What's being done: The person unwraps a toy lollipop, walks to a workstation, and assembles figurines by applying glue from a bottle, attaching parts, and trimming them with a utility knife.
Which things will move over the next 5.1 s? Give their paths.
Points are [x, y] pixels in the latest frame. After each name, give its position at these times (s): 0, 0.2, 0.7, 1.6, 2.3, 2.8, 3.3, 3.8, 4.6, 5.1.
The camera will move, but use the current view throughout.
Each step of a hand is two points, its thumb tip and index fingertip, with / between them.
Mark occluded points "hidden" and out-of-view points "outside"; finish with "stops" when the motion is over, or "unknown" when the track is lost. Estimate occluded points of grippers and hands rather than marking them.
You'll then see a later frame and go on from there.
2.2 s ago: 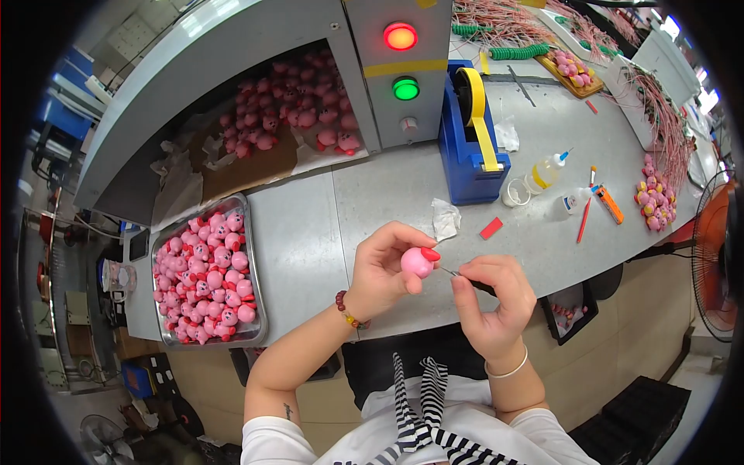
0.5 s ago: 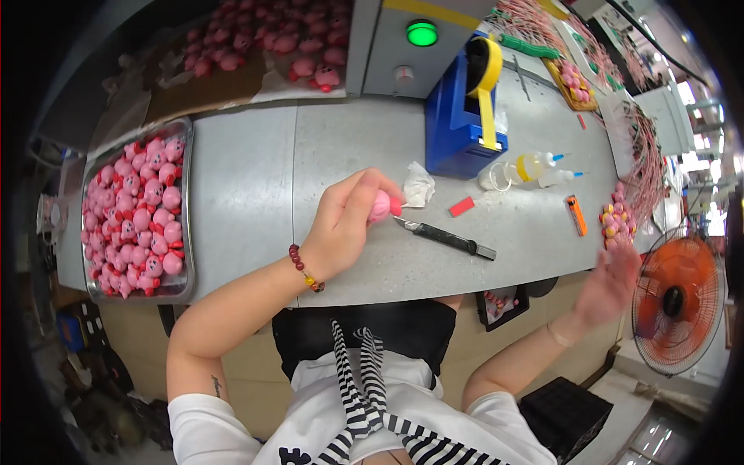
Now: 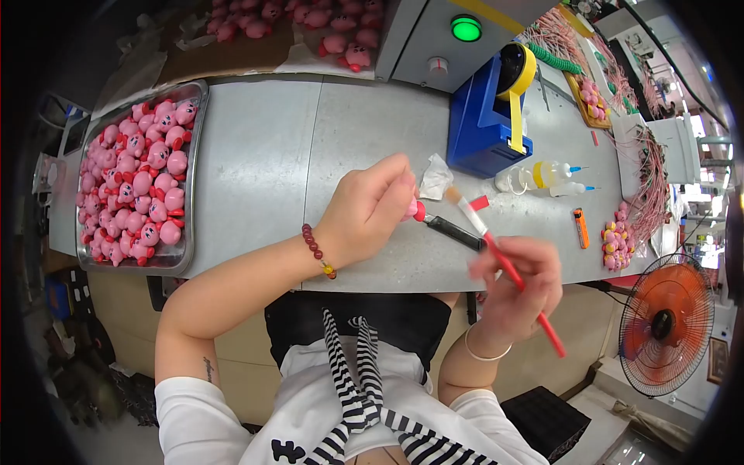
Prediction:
pink figurine with red feet: [413, 208] [413, 211] [413, 216] [407, 219] [407, 221] [443, 218] [442, 238] [438, 228] [423, 224] [416, 237]
red-handled paintbrush: [506, 265] [496, 286] [504, 283] [508, 290] [583, 289] [552, 226] stops
left hand: [409, 177]/[406, 200] [410, 180]/[405, 202] [411, 185]/[409, 211] [410, 184]/[411, 217] [420, 183]/[425, 227] [448, 243]/[463, 202] [438, 267]/[455, 224] [436, 249]/[450, 221] [422, 239]/[442, 220] [424, 241]/[423, 228]
right hand: [536, 277]/[497, 265] [493, 253]/[480, 267] [485, 246]/[476, 271] [505, 253]/[482, 276] [594, 268]/[580, 270] [552, 241]/[564, 231] [455, 236]/[466, 222] [451, 238]/[463, 221] [454, 236]/[464, 221] [459, 246]/[471, 235]

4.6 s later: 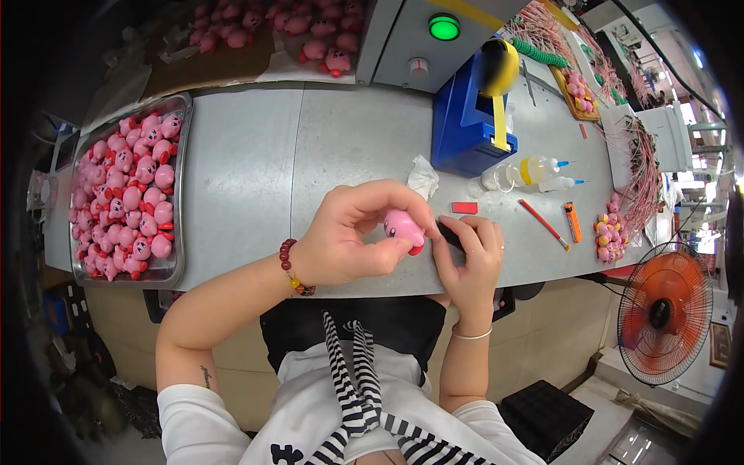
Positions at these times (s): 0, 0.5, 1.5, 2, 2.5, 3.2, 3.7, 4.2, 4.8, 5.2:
pink figurine with red feet: [403, 230] [397, 243] [410, 241] [416, 240] [417, 239] [410, 239] [411, 238] [410, 240] [410, 238] [408, 226]
left hand: [403, 245]/[422, 225] [406, 247]/[405, 234] unknown
right hand: [440, 238]/[450, 223] [446, 249]/[457, 237] [452, 249]/[463, 237] [453, 247]/[465, 238] [452, 248]/[465, 238] [452, 245]/[463, 233] [452, 246]/[463, 233] [452, 245]/[464, 233] [456, 247]/[470, 234] [578, 225]/[598, 228]

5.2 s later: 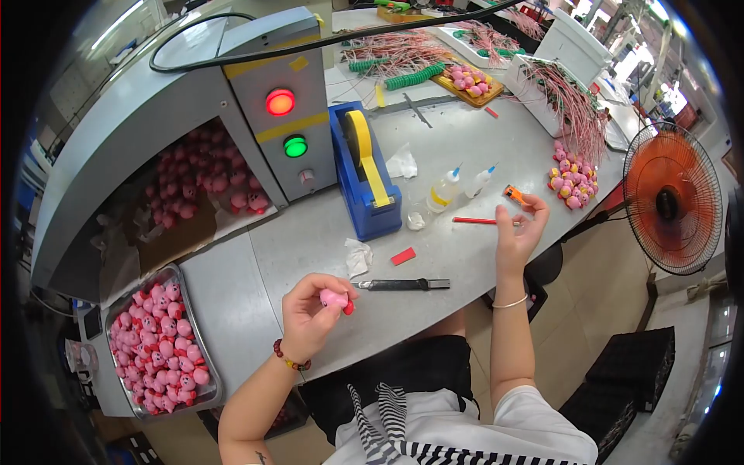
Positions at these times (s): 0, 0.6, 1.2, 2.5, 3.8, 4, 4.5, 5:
pink figurine with red feet: [336, 300] [324, 293] [312, 289] [306, 286] [314, 294] [317, 294] [317, 284] [321, 297]
small white glue bottle with blue tip: [479, 183] [504, 191] [393, 251] [368, 272] [481, 224] [470, 233] stops
crumpled white tissue: [358, 256] [358, 256] [358, 256] [358, 256] [358, 256] [358, 256] [358, 256] [352, 290]
left hand: [339, 303]/[342, 290] [330, 297]/[332, 284] [323, 298]/[315, 274] [319, 296]/[306, 271] [322, 300]/[316, 285] [324, 302]/[320, 286] [328, 298]/[317, 264] [335, 315]/[322, 277]
right hand: [501, 209]/[524, 197] [500, 192]/[501, 181] [426, 246]/[391, 222] [397, 273]/[364, 248] [490, 226]/[500, 203] [471, 234]/[486, 214] [380, 261]/[371, 252] [352, 295]/[335, 282]

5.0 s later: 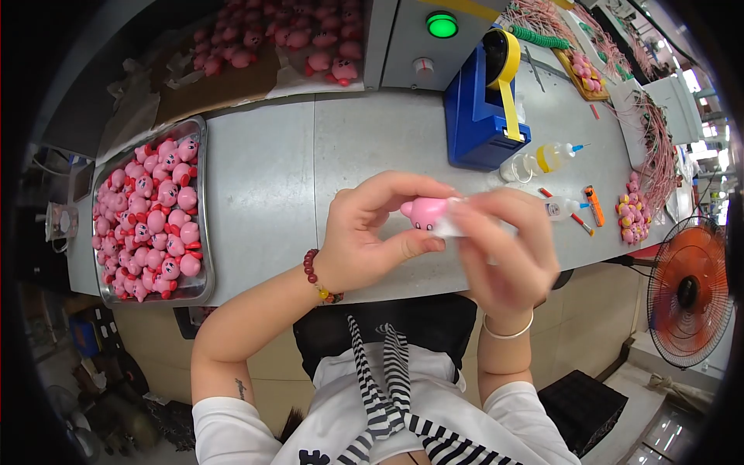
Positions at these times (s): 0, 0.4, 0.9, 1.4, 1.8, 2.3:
pink figurine with red feet: [427, 214] [436, 226] [440, 232] [437, 217] [417, 300] [332, 263]
crumpled white tissue: [451, 219] [493, 244] [496, 223] [483, 183] stops
left hand: [436, 246]/[440, 189] [442, 260]/[448, 205] [443, 260]/[451, 211] [442, 248]/[451, 197] [413, 307]/[429, 277] [329, 264]/[336, 243]
right hand: [465, 228]/[469, 204] [492, 249]/[504, 229] [492, 241]/[482, 222] [489, 237]/[493, 226] [476, 249]/[481, 241] [475, 245]/[480, 240]

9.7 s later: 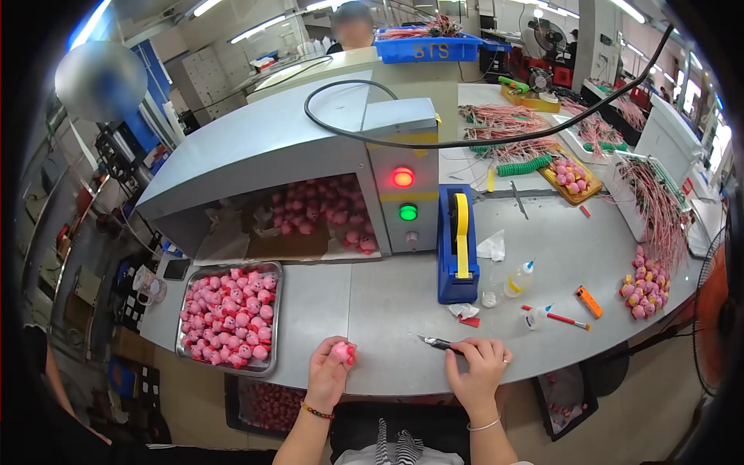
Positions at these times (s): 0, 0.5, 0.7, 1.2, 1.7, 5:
pink figurine with red feet: [343, 352] [341, 351] [340, 351] [340, 352] [341, 353] [365, 361]

